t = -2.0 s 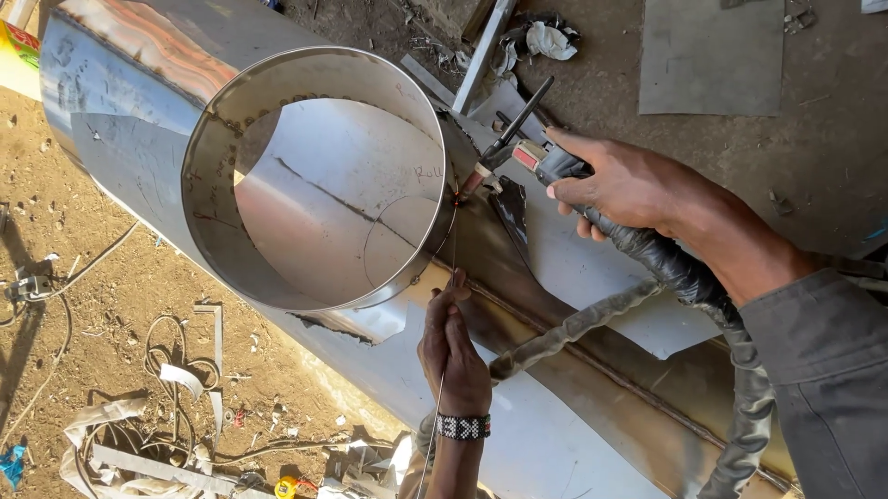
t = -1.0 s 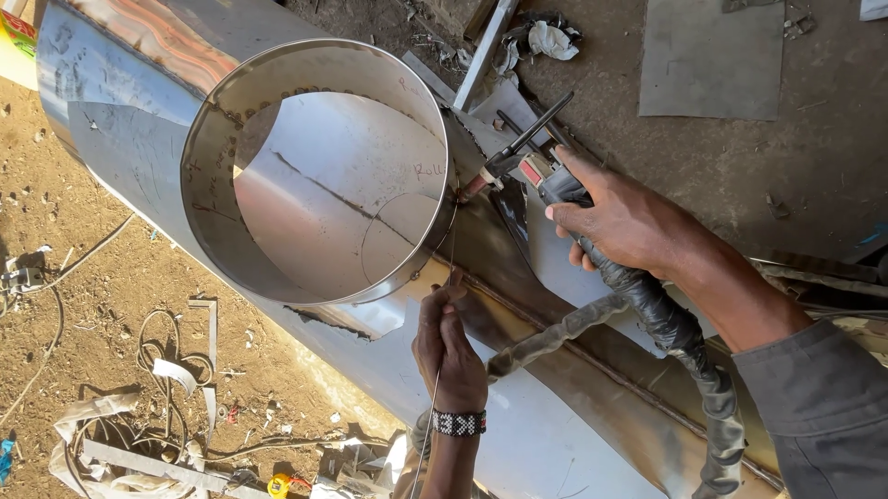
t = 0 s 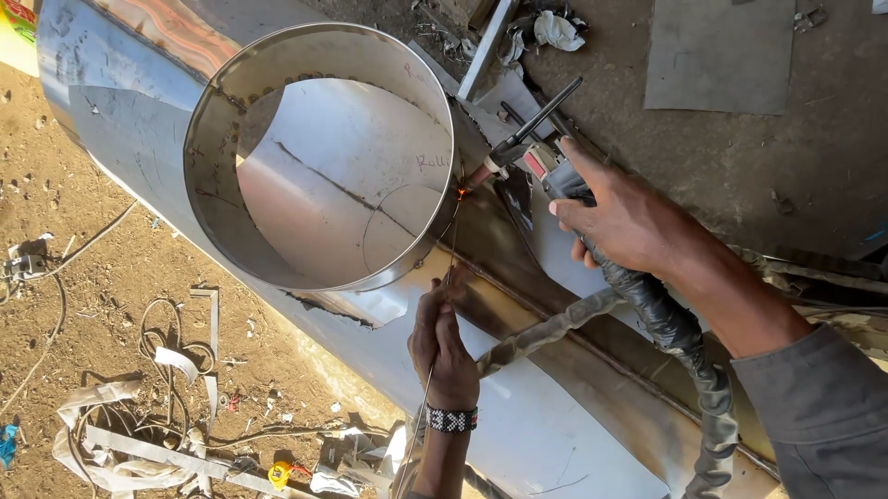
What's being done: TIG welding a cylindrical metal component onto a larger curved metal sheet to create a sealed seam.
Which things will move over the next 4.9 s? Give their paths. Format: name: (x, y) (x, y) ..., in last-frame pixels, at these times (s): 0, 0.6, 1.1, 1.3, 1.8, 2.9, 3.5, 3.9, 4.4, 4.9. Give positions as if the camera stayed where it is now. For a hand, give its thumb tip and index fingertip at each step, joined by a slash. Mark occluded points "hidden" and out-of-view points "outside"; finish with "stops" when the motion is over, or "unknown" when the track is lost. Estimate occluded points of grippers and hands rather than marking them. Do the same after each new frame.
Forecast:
TIG welding torch with wrapped cable: (565, 182) (562, 197) (556, 206) (554, 209) (557, 208) (550, 219) (551, 224) (555, 222) (545, 240) (530, 264)
thin metal filler rod: (430, 370) (423, 374) (422, 380) (421, 379) (412, 388) (415, 384) (409, 390) (396, 391) (384, 395) (362, 404)
left hand: (442, 305)/(455, 290) (435, 315)/(454, 309) (435, 315)/(456, 310) (432, 315)/(454, 311) (434, 315)/(453, 304) (430, 317)/(453, 309) (424, 332)/(449, 318) (414, 329)/(440, 320) (404, 341)/(420, 349) (383, 349)/(397, 356)
right hand: (555, 205)/(567, 151) (555, 223)/(566, 149) (546, 231)/(566, 161) (544, 232)/(557, 165) (554, 226)/(567, 178) (541, 244)/(559, 172) (538, 250)/(562, 176) (543, 245)/(570, 173) (531, 260)/(563, 191) (511, 288)/(552, 214)

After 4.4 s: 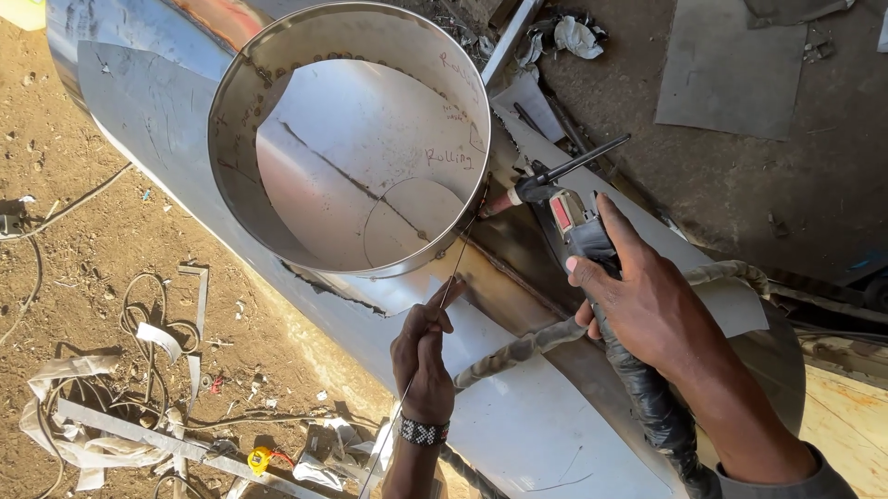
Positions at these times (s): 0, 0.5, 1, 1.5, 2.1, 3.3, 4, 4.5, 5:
TIG welding torch with wrapped cable: (586, 238) (569, 261) (554, 274) (546, 284) (559, 274) (535, 299) (535, 328) (542, 312) (549, 307)
thin metal filler rod: (409, 381) (387, 388) (381, 390) (378, 399) (368, 396) (282, 411) (313, 398) (336, 397) (338, 400)
left hand: (431, 329)/(448, 338) (410, 336)/(424, 343) (406, 337)/(420, 342) (395, 341)/(422, 347) (400, 343)/(410, 351) (336, 353)/(353, 364) (350, 349)/(378, 353) (380, 343)/(408, 330) (386, 334)/(414, 320)
right hand: (574, 256)/(604, 191) (552, 282)/(592, 213) (534, 300)/(581, 232) (523, 307)/(567, 244) (541, 295)/(584, 228) (514, 322)/(571, 259) (511, 347)/(573, 285) (519, 337)/(574, 269) (533, 329)/(569, 267)

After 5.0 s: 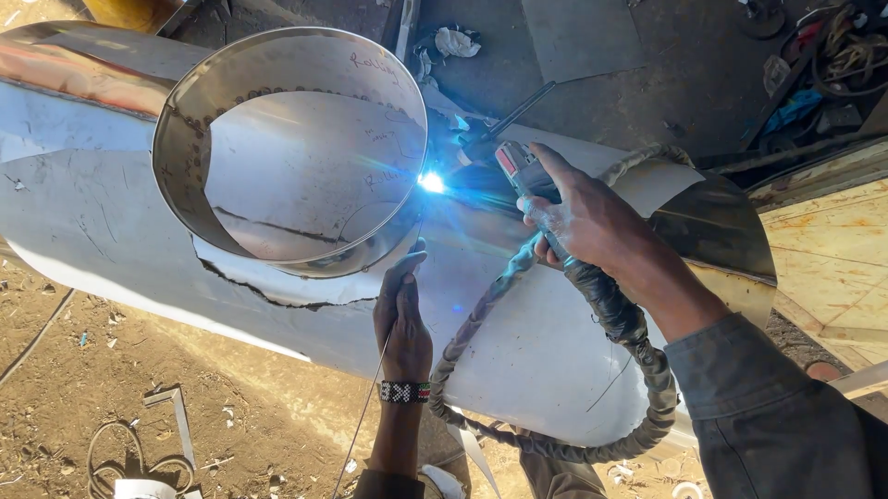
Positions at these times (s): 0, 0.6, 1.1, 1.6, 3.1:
TIG welding torch with wrapped cable: (533, 182) (544, 165) (512, 207) (490, 239) (478, 250)
thin metal filler rod: (382, 358) (371, 350) (355, 363) (353, 373) (350, 381)
left hand: (402, 277)/(422, 255) (389, 295)/(414, 271) (380, 311)/(399, 301) (374, 297)/(397, 287) (375, 299)/(397, 282)
right hand: (528, 199)/(534, 146) (540, 187)/(554, 139) (502, 233)/(521, 160) (475, 271)/(503, 203) (463, 280)/(484, 217)

